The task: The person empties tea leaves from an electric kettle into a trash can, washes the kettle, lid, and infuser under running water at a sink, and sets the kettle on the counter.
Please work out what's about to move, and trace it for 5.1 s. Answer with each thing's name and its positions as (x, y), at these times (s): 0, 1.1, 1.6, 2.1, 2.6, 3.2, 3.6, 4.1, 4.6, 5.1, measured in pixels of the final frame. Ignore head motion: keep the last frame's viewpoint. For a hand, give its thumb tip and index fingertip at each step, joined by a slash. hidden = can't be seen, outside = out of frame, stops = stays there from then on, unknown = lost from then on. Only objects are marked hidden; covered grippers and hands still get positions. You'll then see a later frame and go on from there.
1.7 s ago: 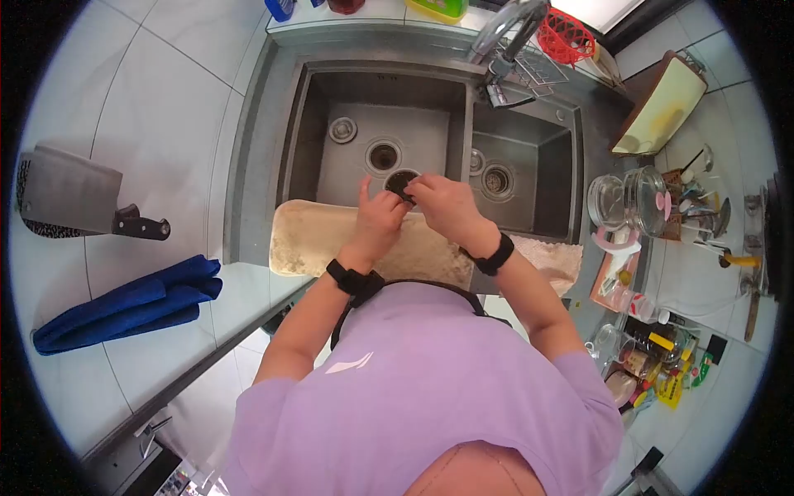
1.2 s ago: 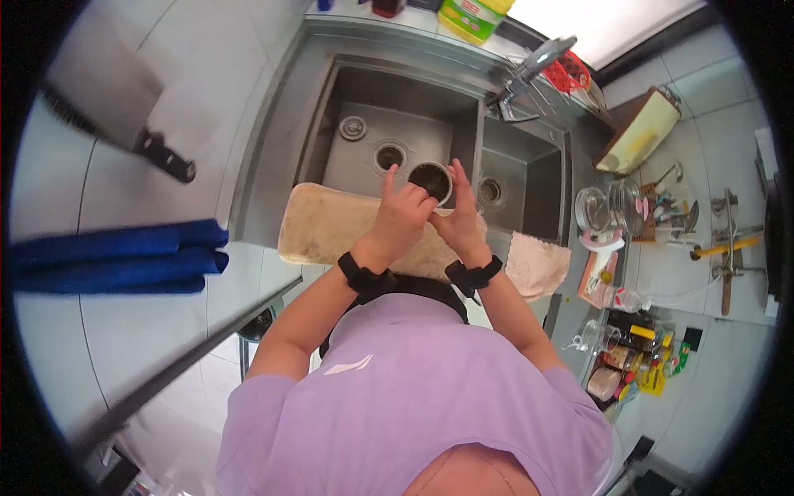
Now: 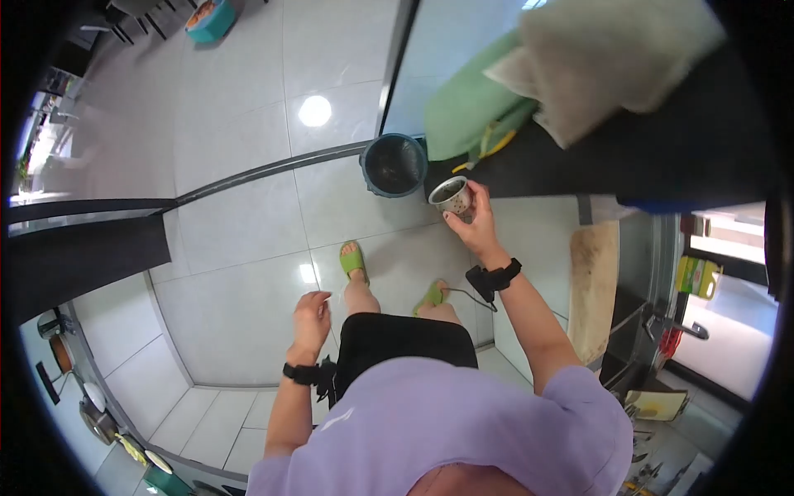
metal sink strainer basket: (450, 196) (417, 194) (456, 227) (502, 237) (510, 202) (480, 183) (476, 184) (503, 174) (513, 196) (511, 204)
left hand: (324, 304)/(328, 296) (339, 263)/(341, 255) (432, 236)/(444, 214) (472, 235)/(483, 226) (437, 163)/(438, 160) (473, 174)/(485, 172) (463, 168)/(484, 178) (493, 153)/(490, 148) (501, 185)/(510, 175) (486, 187)/(500, 176)
right hand: (447, 214)/(466, 181) (437, 185)/(412, 184) (486, 207)/(445, 193) (534, 230)/(502, 201) (556, 205)/(510, 171) (501, 195)/(488, 154) (498, 194)/(484, 167) (477, 200)/(519, 164) (483, 210)/(525, 185) (490, 218)/(531, 195)

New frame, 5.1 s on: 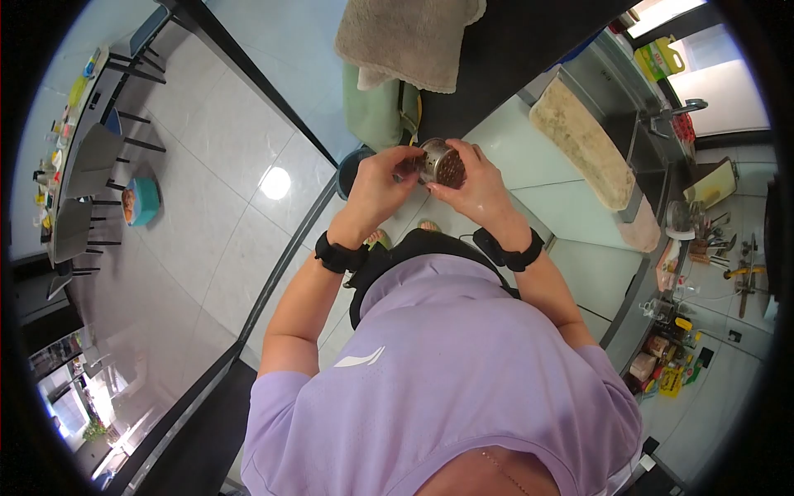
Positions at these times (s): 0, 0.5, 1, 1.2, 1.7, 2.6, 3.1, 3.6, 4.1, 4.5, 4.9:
metal sink strainer basket: (442, 165) (433, 172) (430, 176) (445, 162) (448, 162) (457, 167) (446, 168) (439, 165) (515, 189) (531, 231) (532, 252)
left hand: (414, 171)/(418, 154) (398, 165)/(401, 156) (407, 169)/(409, 162) (397, 166)/(399, 161) (415, 165)/(420, 154) (410, 184)/(415, 168) (439, 189)/(442, 170) (396, 157)/(398, 159) (356, 168)/(360, 163) (368, 159)/(369, 165) (369, 174)/(364, 168)
right hand: (435, 187)/(451, 144) (434, 191)/(447, 149) (434, 195)/(442, 152) (445, 176)/(451, 145) (465, 163)/(446, 148) (470, 168)/(453, 174) (448, 172)/(438, 185) (457, 165)/(447, 178) (530, 194)/(516, 199) (537, 238)/(528, 244) (534, 262)/(525, 268)

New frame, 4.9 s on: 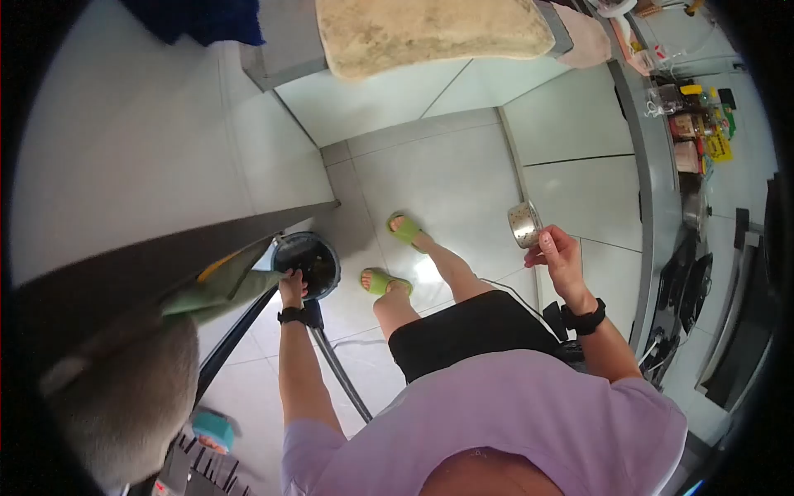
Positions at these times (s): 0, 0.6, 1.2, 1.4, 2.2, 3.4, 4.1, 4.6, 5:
metal sink strainer basket: (525, 224) (600, 125) (615, 14) outside (388, 1) hidden hidden hidden hidden
left hand: (304, 273)/(295, 270) (496, 209)/(495, 175) (612, 40)/(618, 29) outside (384, 2)/(383, 6) outside (494, 22)/outside (481, 17)/outside (488, 17)/outside
right hand: (539, 239)/(532, 247) (607, 174)/(619, 147) (630, 52)/(636, 37) (619, 42)/(623, 33) (581, 37)/(579, 41) (586, 32)/(581, 36) (596, 33)/(594, 25) (617, 43)/(613, 46) (629, 58)/(625, 59)

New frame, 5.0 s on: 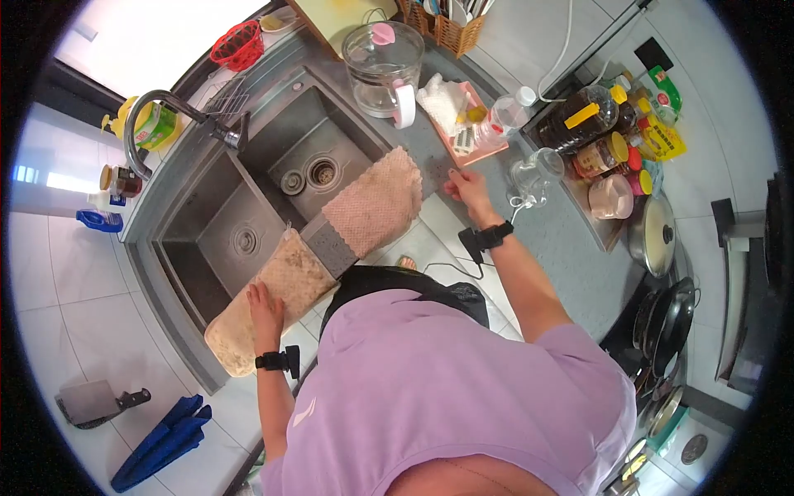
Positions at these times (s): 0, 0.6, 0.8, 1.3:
glass electric kettle with pink handle: (383, 71) (383, 70) (384, 69) (374, 93)
left hand: (277, 299)/(262, 284) (297, 292)/(290, 281) (300, 310)/(293, 301) (309, 323)/(303, 314)
right hand: (448, 174)/(446, 178) (396, 111)/(404, 104) (385, 95)/(391, 100) (394, 135)/(395, 131)

